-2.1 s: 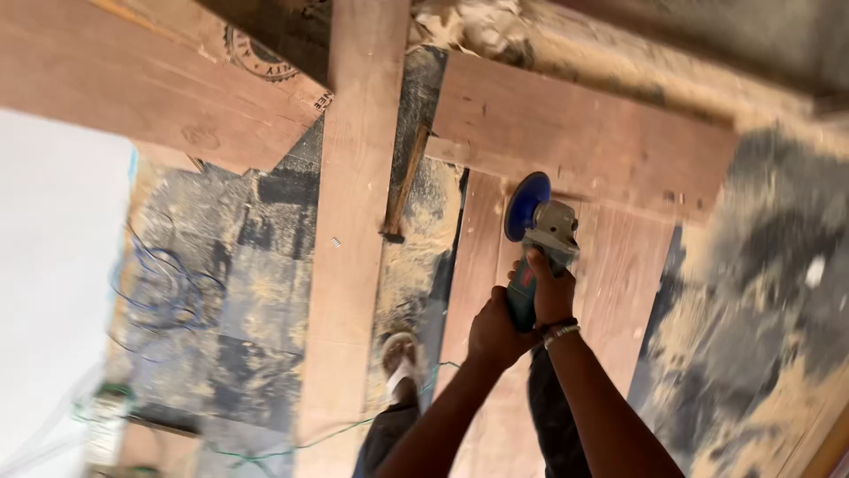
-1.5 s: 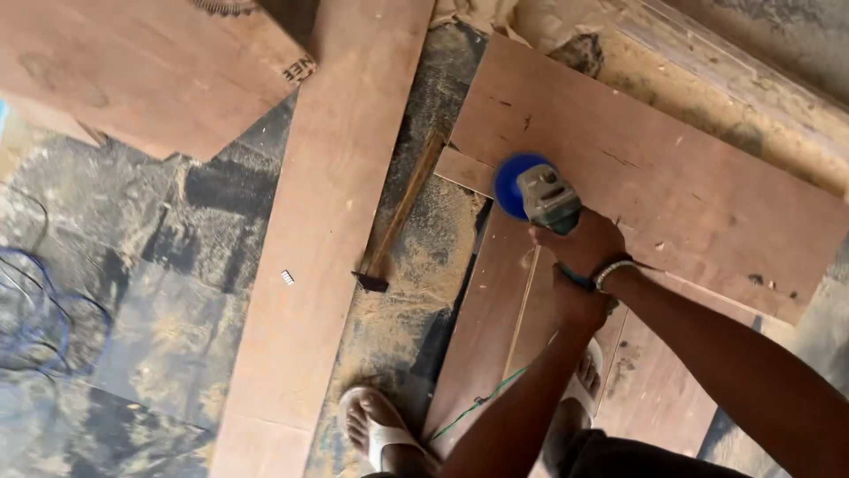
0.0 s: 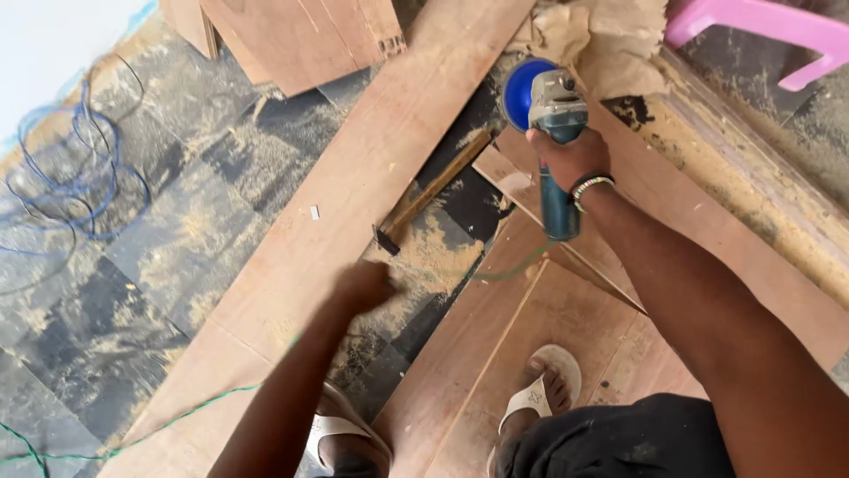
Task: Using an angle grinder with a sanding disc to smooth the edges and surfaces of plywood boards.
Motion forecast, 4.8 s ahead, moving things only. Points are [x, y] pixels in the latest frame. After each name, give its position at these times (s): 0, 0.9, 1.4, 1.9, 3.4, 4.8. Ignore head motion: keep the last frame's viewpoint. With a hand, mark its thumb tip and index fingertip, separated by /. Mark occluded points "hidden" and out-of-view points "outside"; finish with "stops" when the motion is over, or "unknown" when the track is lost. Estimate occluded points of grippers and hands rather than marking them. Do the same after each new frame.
angle grinder with blue sanding disc: [557, 126] [576, 213] [564, 197] [549, 187] [580, 222] [607, 285]
green power cord: [405, 270] [435, 275] stops
left hand: [408, 292]/[386, 293] [618, 285]/[600, 261] [598, 267]/[580, 248] [583, 257]/[571, 242] [611, 295]/[597, 283] [602, 355]/[598, 350]
right hand: [531, 136]/[552, 148] [562, 226]/[588, 227] [544, 207]/[571, 212] [531, 200]/[559, 204] [562, 234]/[589, 242] [594, 287]/[615, 304]

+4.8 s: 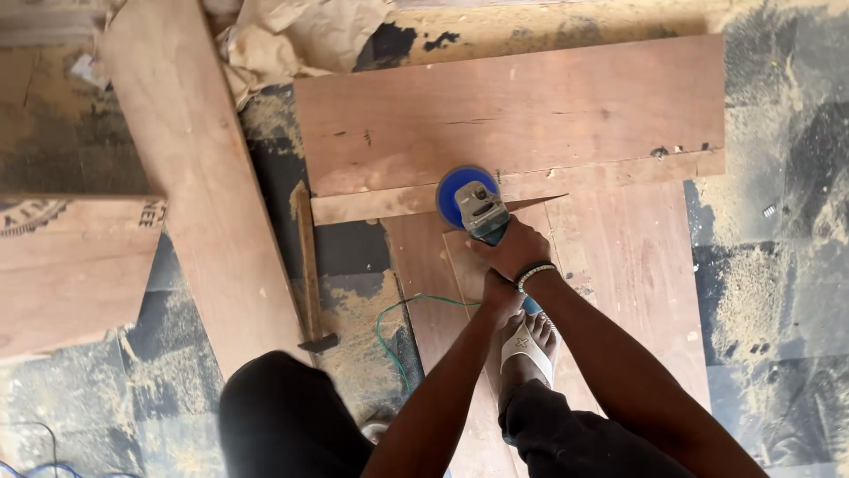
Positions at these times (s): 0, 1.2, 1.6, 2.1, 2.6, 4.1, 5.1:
angle grinder with blue sanding disc: [486, 218] [489, 225] [506, 217] [490, 214] [489, 221] [512, 216] [596, 205]
left hand: [534, 274]/[531, 267] [536, 286]/[531, 276] [542, 287]/[537, 280] [534, 278]/[523, 265] [533, 284]/[524, 275] [546, 280]/[538, 272] [597, 286]/[584, 271]
right hand: [470, 246]/[504, 230] [477, 250]/[511, 235] [490, 244]/[520, 236] [476, 240]/[507, 230] [476, 247]/[505, 237] [498, 241]/[533, 234] [582, 218]/[609, 232]

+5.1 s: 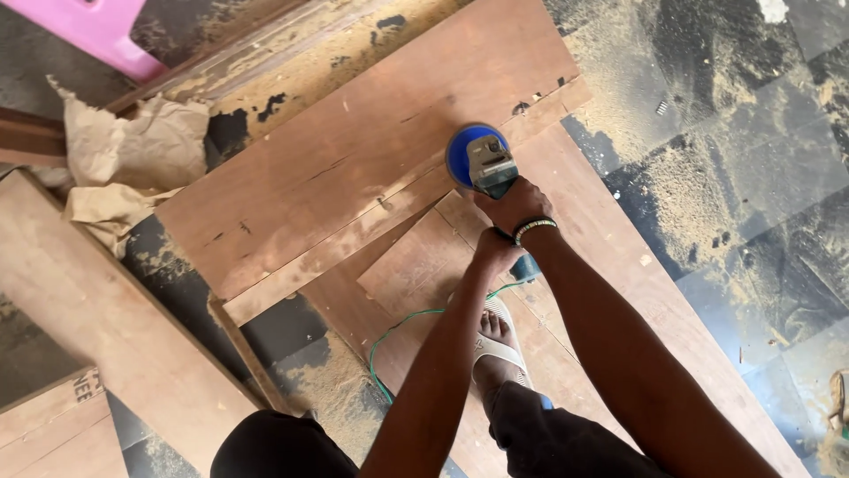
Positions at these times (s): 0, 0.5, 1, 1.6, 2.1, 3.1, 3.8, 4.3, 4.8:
angle grinder with blue sanding disc: [494, 173] [542, 166] [539, 152] [530, 167] [529, 164] [502, 154] [494, 153] [523, 157] [562, 147]
left hand: [536, 244]/[523, 233] [566, 246]/[554, 236] [559, 234]/[542, 227] [552, 251]/[537, 241] [553, 247]/[538, 236] [522, 235]/[512, 224] [521, 228]/[509, 233] [537, 236]/[525, 227] [570, 232]/[550, 223]
right hand: [474, 199]/[513, 194] [522, 190]/[557, 192] [517, 174]/[556, 177] [510, 190]/[543, 194] [508, 189]/[543, 191] [487, 175]/[521, 176] [476, 178]/[505, 177] [506, 176]/[537, 180] [543, 162]/[568, 174]

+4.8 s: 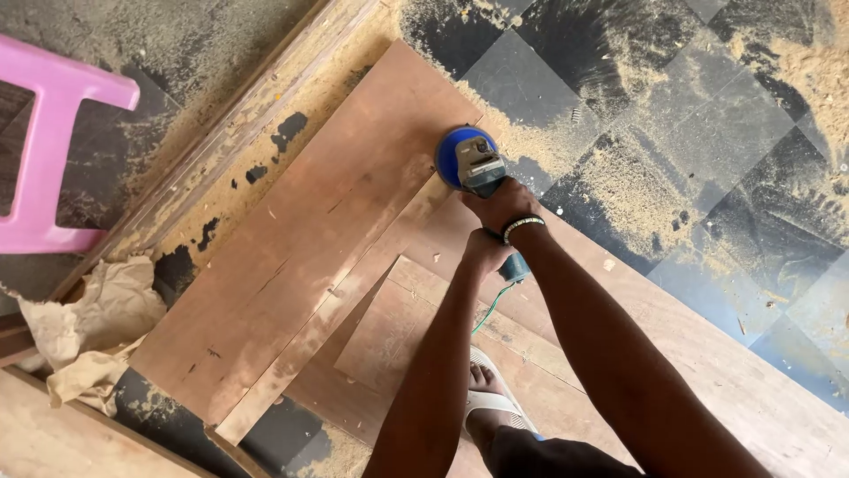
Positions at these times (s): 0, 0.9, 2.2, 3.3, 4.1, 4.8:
angle grinder with blue sanding disc: [482, 173] [472, 174] [454, 179] [435, 212] [479, 174] [426, 191]
left hand: [525, 245]/[507, 240] [516, 247]/[502, 237] [502, 249]/[486, 243] [489, 272]/[480, 264] [513, 249]/[499, 247] [516, 266]/[504, 263]
right hand: [461, 198]/[494, 197] [457, 200]/[487, 196] [437, 208]/[469, 204] [422, 246]/[455, 231] [455, 202]/[493, 198] [419, 221]/[449, 202]

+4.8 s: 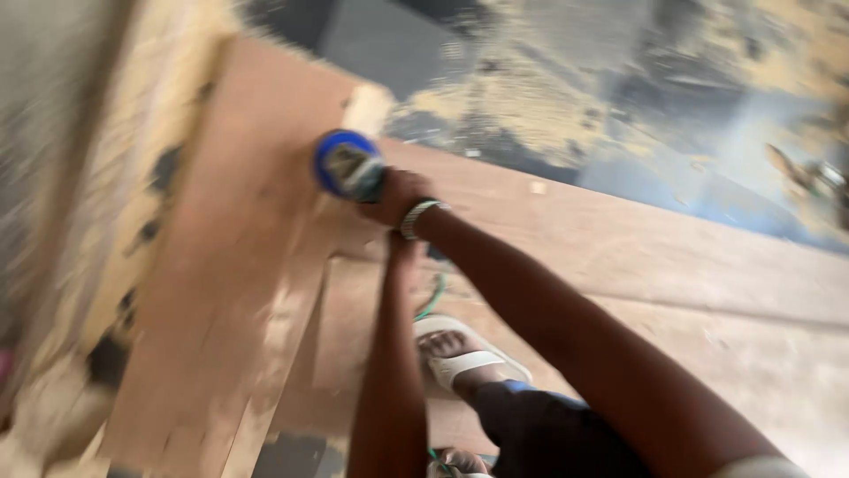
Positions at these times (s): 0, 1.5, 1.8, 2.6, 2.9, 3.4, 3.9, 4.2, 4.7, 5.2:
angle grinder with blue sanding disc: [361, 177] [214, 301] [151, 365] [150, 411] [191, 308] [250, 224] [281, 254] [256, 258] [295, 239] [339, 265]
left hand: [469, 231]/[459, 231] [316, 349]/[297, 331] [259, 389]/[244, 377] [244, 452]/[220, 444] [298, 398]/[276, 368] [378, 294]/[342, 282] [306, 390]/[231, 374] [316, 382]/[240, 389] [353, 342]/[299, 346] [422, 303]/[393, 308]
right hand: [360, 208]/[387, 183] [206, 326]/[243, 322] [137, 391]/[172, 384] [144, 427]/[167, 415] [195, 335]/[223, 322] [242, 251]/[244, 211] [267, 268]/[267, 236] [252, 274]/[256, 253] [291, 253]/[289, 235] [329, 274]/[330, 270]

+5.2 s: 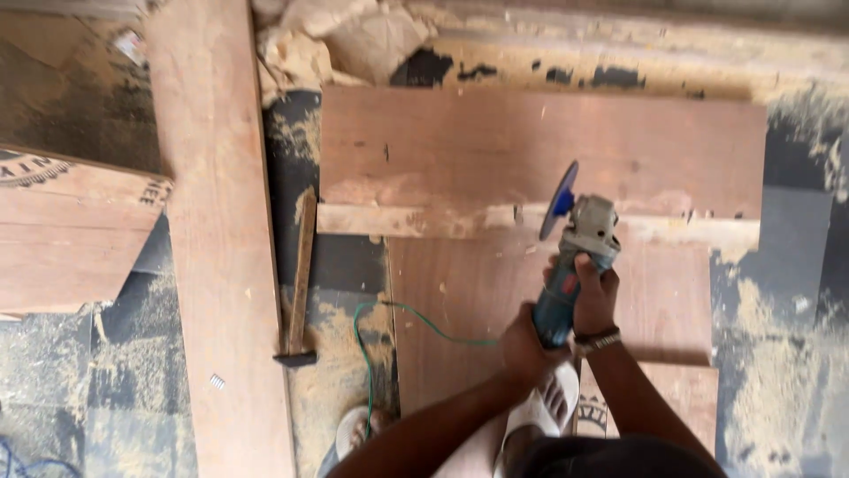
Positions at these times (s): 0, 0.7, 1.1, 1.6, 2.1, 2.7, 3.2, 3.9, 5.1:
angle grinder with blue sanding disc: [578, 255] [516, 262] [547, 273] [564, 262] [597, 256] [661, 272] [687, 267] [722, 262] [452, 212]
green power cord: [371, 305] [371, 305] [371, 305] [371, 305] [371, 305] [371, 305] [470, 350] [530, 352] [397, 290]
left hand: [569, 341]/[540, 312] [533, 352]/[529, 319] [546, 362]/[547, 345] [554, 352]/[552, 341] [576, 339]/[573, 331] [617, 334]/[601, 300] [597, 389]/[589, 345] [547, 369]/[529, 361] [368, 326]/[368, 330]
right hand: [581, 252]/[567, 247] [497, 284]/[509, 272] [526, 296]/[529, 291] [543, 281]/[540, 280] [577, 274]/[572, 271] [665, 277]/[641, 269] [674, 266]/[666, 262] [687, 261]/[714, 272] [447, 247]/[472, 218]

